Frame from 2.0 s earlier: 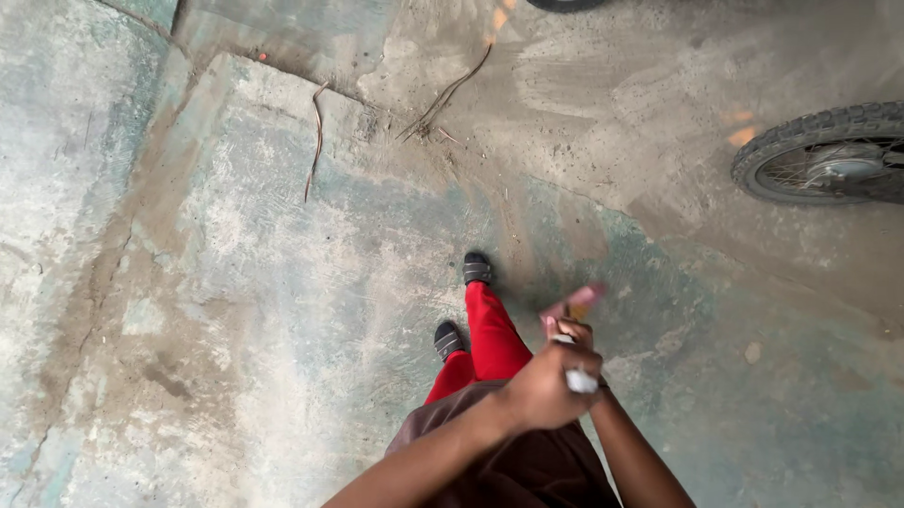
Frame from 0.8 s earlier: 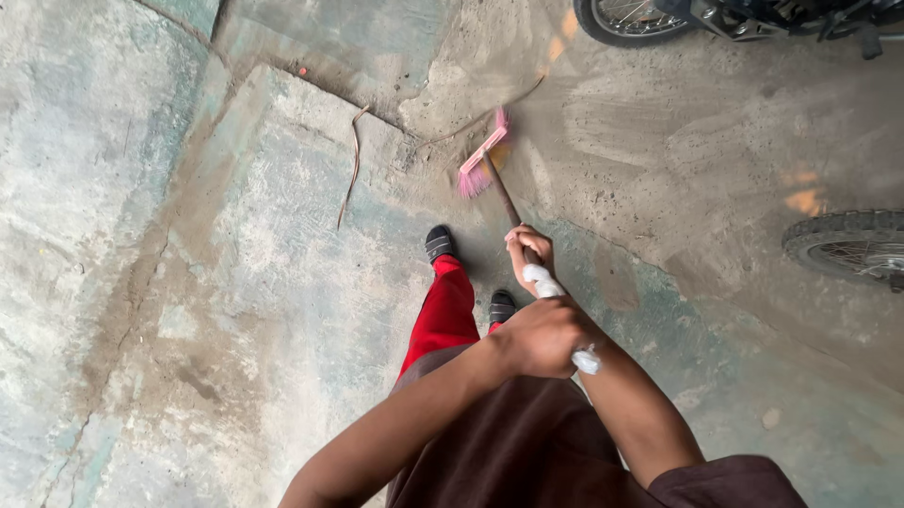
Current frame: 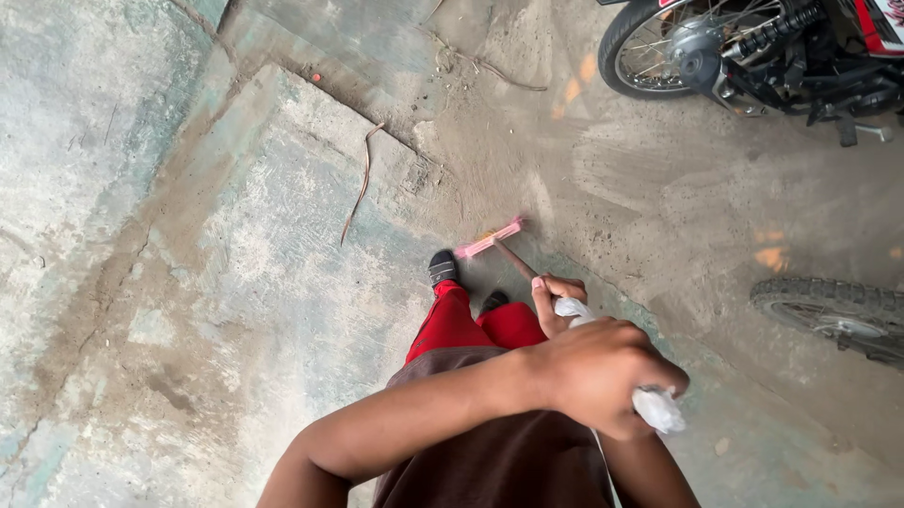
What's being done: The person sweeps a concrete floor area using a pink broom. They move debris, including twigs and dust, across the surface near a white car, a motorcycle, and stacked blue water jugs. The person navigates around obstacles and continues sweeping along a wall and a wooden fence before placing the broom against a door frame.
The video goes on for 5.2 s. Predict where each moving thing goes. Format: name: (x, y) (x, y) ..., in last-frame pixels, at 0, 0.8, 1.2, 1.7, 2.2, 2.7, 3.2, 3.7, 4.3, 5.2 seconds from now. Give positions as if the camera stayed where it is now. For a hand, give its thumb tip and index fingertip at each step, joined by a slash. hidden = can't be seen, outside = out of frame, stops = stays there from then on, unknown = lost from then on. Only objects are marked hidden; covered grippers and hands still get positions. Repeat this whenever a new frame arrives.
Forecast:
pink broom with wooden handle: (518, 264) (498, 154) (470, 81) (327, 285) (244, 147) (216, 162) outside outside outside outside
reddish-brown curved twig: (366, 181) (366, 181) (366, 181) (366, 181) (366, 181) (366, 181) (366, 181) (366, 181) outside outside
left hand: (638, 431)/(659, 413) (699, 254)/(659, 247) (577, 228)/(570, 214) (470, 288)/(452, 282) (304, 293)/(282, 300) (286, 218)/(267, 212) outside outside outside outside
right hand: (538, 276)/(544, 292) (525, 183)/(533, 191) (478, 143)/(489, 145) (370, 281)/(389, 275) (311, 175)/(329, 172) (276, 177)/(295, 178) (268, 40)/(287, 37) outside outside outside

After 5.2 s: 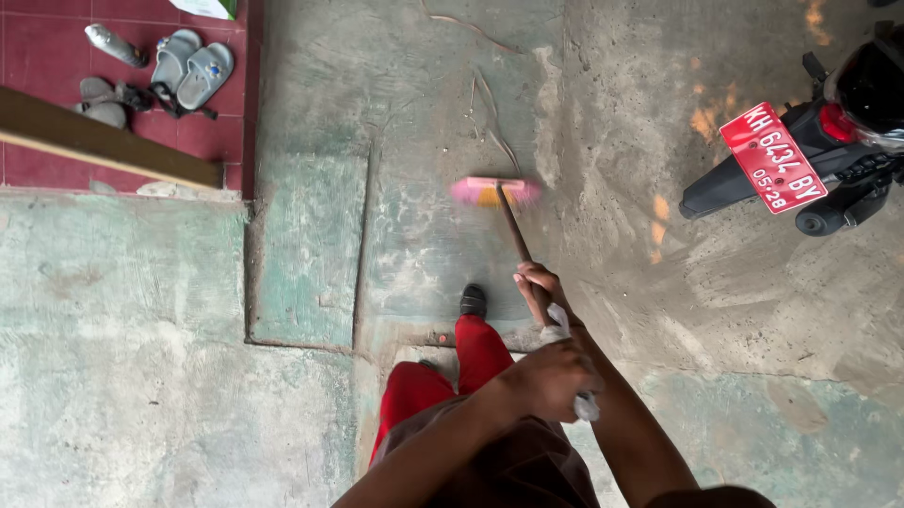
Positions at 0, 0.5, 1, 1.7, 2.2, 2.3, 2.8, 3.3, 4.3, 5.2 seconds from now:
pink broom with wooden handle: (516, 234) (541, 229) (497, 49) outside outside (542, 13) outside outside outside outside
dark forked twig: (492, 116) (492, 116) outside outside outside stops
left hand: (582, 409)/(595, 393) (677, 296)/(667, 290) (527, 222)/(554, 207) (484, 102)/(480, 94) outside outside (552, 37)/(552, 33) outside outside outside
right hand: (517, 274)/(526, 279) (543, 256)/(556, 256) (488, 122)/(497, 125) (440, 66)/(449, 64) (487, 55)/(497, 58) (499, 72)/(507, 79) (516, 0)/(517, 11) (553, 25)/(558, 36) outside outside

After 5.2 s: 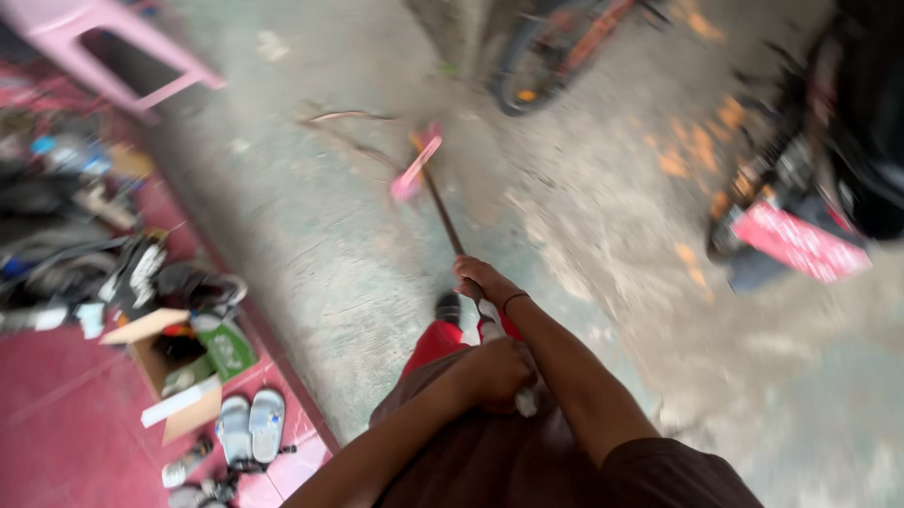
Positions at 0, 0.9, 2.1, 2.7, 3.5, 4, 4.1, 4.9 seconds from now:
pink broom with wooden handle: (445, 219) (363, 85) outside outside (279, 9) outside outside outside
left hand: (526, 401)/(526, 387) (445, 147)/(430, 151) (326, 22)/(311, 10) (235, 64)/(229, 54) outside (357, 35)/(365, 29) outside outside
right hand: (456, 282)/(467, 278) (388, 160)/(398, 151) (305, 50)/(314, 54) (228, 47)/(229, 36) (332, 62)/(343, 83) (307, 3)/(322, 7) outside outside

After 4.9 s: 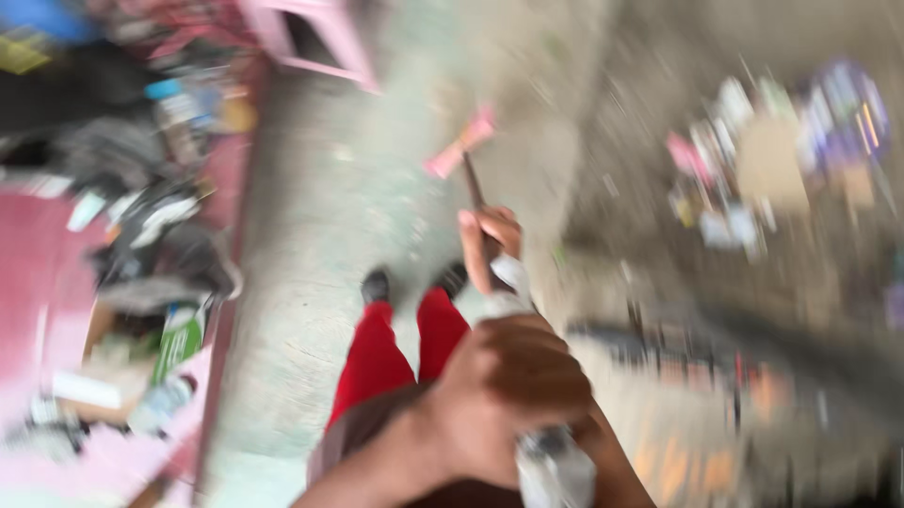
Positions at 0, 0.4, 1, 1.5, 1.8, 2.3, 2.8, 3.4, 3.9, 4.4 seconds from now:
pink broom with wooden handle: (473, 186) (230, 375) outside outside (381, 240) (417, 190) (470, 27) (462, 255) (492, 38) (616, 92)
left hand: (565, 437)/(539, 416) (285, 480)/(269, 500) outside outside (414, 360)/(397, 378) (498, 265)/(477, 247) (431, 212)/(427, 205) (421, 211)/(399, 194) (384, 187)/(387, 162) (637, 50)/(623, 32)
right hand: (461, 221)/(477, 229) (289, 327)/(296, 311) outside (300, 450)/(287, 447) (406, 255)/(422, 252) (435, 213)/(448, 203) (449, 119)/(456, 123) (431, 242)/(430, 246) (444, 105)/(442, 120) (547, 153)/(545, 168)

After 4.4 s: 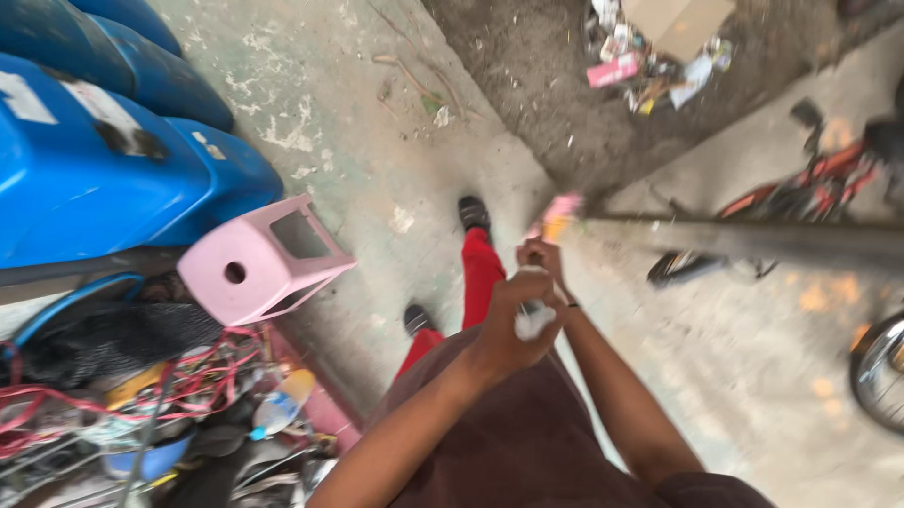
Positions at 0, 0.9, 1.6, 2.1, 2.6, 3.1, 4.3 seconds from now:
pink broom with wooden handle: (545, 234) (483, 98) (404, 143) (329, 106) (295, 171) (302, 185) (354, 163)
left hand: (565, 317)/(546, 314) (595, 167)/(580, 157) (554, 187)/(540, 170) (494, 253)/(498, 249) (427, 263)/(419, 244) (406, 268)/(389, 251) (459, 302)/(457, 298)
right hand: (527, 261)/(536, 273) (472, 159)/(490, 164) (430, 196)/(447, 199) (364, 159)/(375, 162) (329, 197)/(350, 203) (354, 206)/(374, 217) (388, 212)/(406, 217)

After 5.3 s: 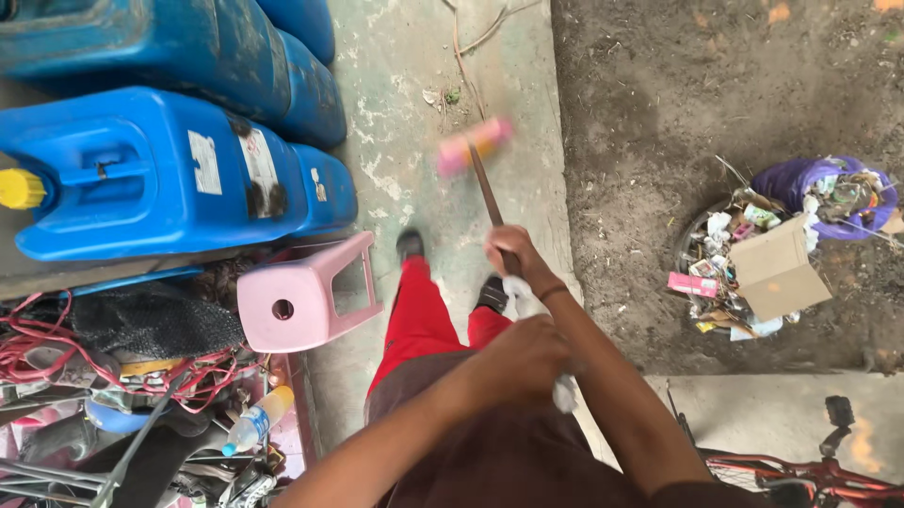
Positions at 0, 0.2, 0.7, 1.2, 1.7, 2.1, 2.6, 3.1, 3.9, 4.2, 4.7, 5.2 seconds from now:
pink broom with wooden handle: (487, 195) (463, 137) (413, 55) (349, 42) outside (420, 35) outside outside outside outside outside outside
dark forked twig: (487, 31) (467, 7) outside outside outside outside outside outside outside outside outside outside
reddish-brown curved twig: (460, 59) (460, 59) (460, 59) (460, 59) (460, 59) (460, 59) (460, 59) (460, 59) (460, 59) (460, 59) (460, 59) outside
left hand: (558, 394)/(558, 380) (543, 330)/(546, 320) (458, 221)/(471, 204) (385, 148)/(417, 123) (385, 97)/(371, 69) (453, 138)/(460, 121) outside outside outside outside outside outside
right hand: (489, 244)/(498, 249) (468, 198)/(474, 203) (425, 122)/(438, 133) (378, 108)/(397, 121) (362, 26)/(375, 45) (428, 87)/(443, 104) (485, 6)/(488, 13) outside outside outside outside outside

